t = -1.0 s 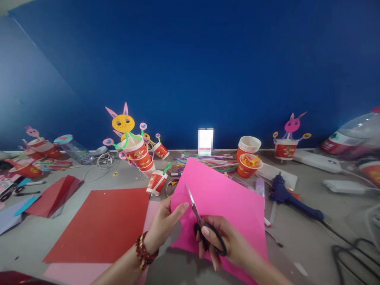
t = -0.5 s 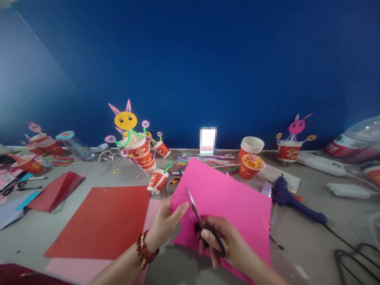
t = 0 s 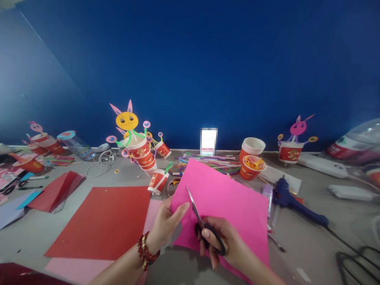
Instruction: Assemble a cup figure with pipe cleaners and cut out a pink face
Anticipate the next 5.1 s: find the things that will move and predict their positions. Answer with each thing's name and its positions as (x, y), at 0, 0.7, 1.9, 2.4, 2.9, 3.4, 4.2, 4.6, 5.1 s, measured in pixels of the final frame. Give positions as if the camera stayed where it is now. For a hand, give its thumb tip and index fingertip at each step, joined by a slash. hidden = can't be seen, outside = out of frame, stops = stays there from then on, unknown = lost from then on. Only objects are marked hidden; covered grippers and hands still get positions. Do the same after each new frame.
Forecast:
black-handled scissors: (202, 226) (202, 225) (203, 226) (204, 226) (204, 226) (205, 225) (209, 225) (210, 224) (212, 225)
large bright pink paper sheet: (224, 211) (224, 211) (224, 212) (225, 212) (223, 211) (223, 213) (223, 216) stops
left hand: (188, 201)/(187, 209) (188, 200)/(188, 207) (185, 200)/(187, 210) (185, 200)/(184, 213) (184, 200)/(184, 212) (185, 201)/(181, 214) (186, 201)/(181, 216) stops
right hand: (200, 227)/(201, 239) (200, 227)/(202, 239) (197, 232)/(205, 243) (199, 231)/(207, 241) (200, 230)/(207, 242) (200, 232)/(210, 240) (204, 231)/(214, 239) (206, 232)/(218, 239) (210, 233)/(223, 238)

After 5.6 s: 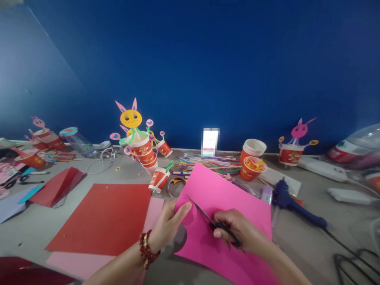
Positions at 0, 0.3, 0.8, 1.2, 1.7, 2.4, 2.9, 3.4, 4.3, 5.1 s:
black-handled scissors: (214, 224) (215, 224) (217, 225) (217, 225) (212, 222) (213, 237) (211, 237) (200, 222) (215, 216) (216, 214)
large bright pink paper sheet: (224, 219) (225, 220) (226, 221) (226, 221) (222, 222) (216, 227) (209, 225) (203, 224) (223, 243) (223, 241)
small pink paper circle: hidden (187, 214) (187, 215) (187, 215) (185, 205) (183, 206) (180, 199) (177, 192) (196, 197) (196, 199)
right hand: (211, 232)/(224, 236) (213, 233)/(226, 236) (215, 234)/(229, 236) (214, 234)/(230, 235) (207, 230)/(220, 233) (208, 247)/(211, 258) (214, 241)/(206, 257) (196, 225)/(200, 233) (214, 220)/(217, 229) (214, 219)/(218, 227)

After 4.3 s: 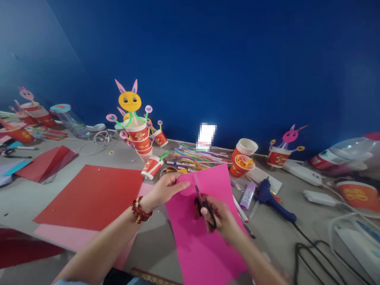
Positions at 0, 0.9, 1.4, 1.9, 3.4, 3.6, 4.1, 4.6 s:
black-handled scissors: (202, 203) (202, 202) (203, 202) (205, 201) (211, 204) (212, 203) (215, 207) (217, 212)
large bright pink paper sheet: (205, 226) (205, 224) (205, 225) (206, 226) (209, 233) (210, 234) (211, 237) (210, 242)
small pink paper circle: (186, 184) (186, 187) (186, 186) (186, 187) (188, 190) (187, 191) (189, 193) (189, 197)
left hand: (192, 182)/(190, 188) (191, 184)/(185, 190) (191, 184)/(186, 190) (190, 185)/(186, 191) (192, 187)/(186, 195) (193, 188)/(188, 195) (194, 190)/(188, 198) (194, 193)/(190, 200)
right hand: (200, 206)/(201, 214) (200, 205)/(203, 213) (200, 205)/(206, 214) (199, 205)/(208, 213) (206, 206)/(217, 212) (206, 207)/(219, 213) (209, 210)/(224, 216) (210, 220)/(225, 220)

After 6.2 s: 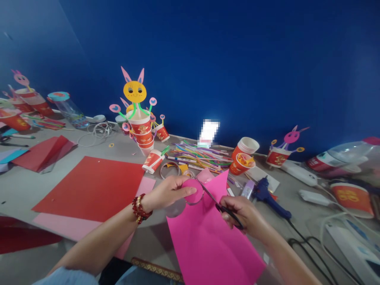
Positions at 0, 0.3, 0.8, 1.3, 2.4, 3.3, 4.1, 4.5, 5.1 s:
black-handled scissors: (220, 207) (219, 208) (219, 208) (220, 209) (219, 209) (218, 206) (219, 204) (239, 198) (236, 209)
small pink paper circle: hidden (193, 194) (194, 194) (194, 194) (193, 194) (193, 195) (192, 195) (187, 191) hidden
right hand: (216, 213)/(228, 216) (218, 216)/(226, 218) (217, 215)/(227, 218) (218, 215)/(228, 217) (218, 218)/(226, 219) (221, 213)/(224, 218) (219, 213)/(228, 214) (235, 205)/(230, 203) (239, 222)/(237, 211)

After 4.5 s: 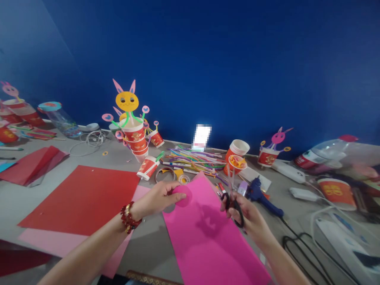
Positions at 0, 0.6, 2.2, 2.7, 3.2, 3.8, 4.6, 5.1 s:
black-handled scissors: (232, 199) (232, 211) (281, 212) (250, 200) (221, 224) (224, 240) (229, 244) (229, 244)
large bright pink paper sheet: (209, 236) (209, 236) hidden hidden (82, 215) stops
small pink paper circle: (182, 196) hidden hidden hidden (135, 230) (175, 215) (179, 215) (179, 215)
left hand: (187, 195)/(185, 199) (181, 225)/(181, 226) unknown
right hand: (228, 207)/(225, 205) (234, 224)/(233, 213) (257, 216)/(258, 212) (235, 207)/(239, 206) (224, 230)/(227, 231) (237, 254)/(230, 249) (251, 212)/(251, 216) (233, 197)/(233, 201)

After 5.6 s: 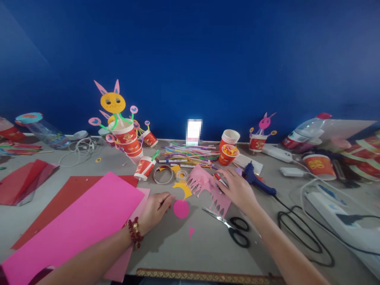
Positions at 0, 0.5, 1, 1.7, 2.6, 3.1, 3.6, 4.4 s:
white marker pen: (178, 162) (178, 162) (178, 162) (178, 162) (177, 164) (184, 168) (211, 214) (225, 241)
left hand: (173, 195)/(169, 208) (168, 197)/(171, 196) (167, 199)/(173, 198) (169, 200)/(175, 201) (169, 198)/(175, 195) (168, 194)/(164, 175) (188, 226)/(185, 226) (144, 229)/(146, 208)
right hand: (218, 178)/(217, 173) (192, 168)/(187, 166) (182, 191)/(181, 187) (180, 162)/(179, 161) (178, 165)/(177, 161) (190, 168)/(186, 168) (182, 211)/(189, 223) (204, 237)/(193, 243)

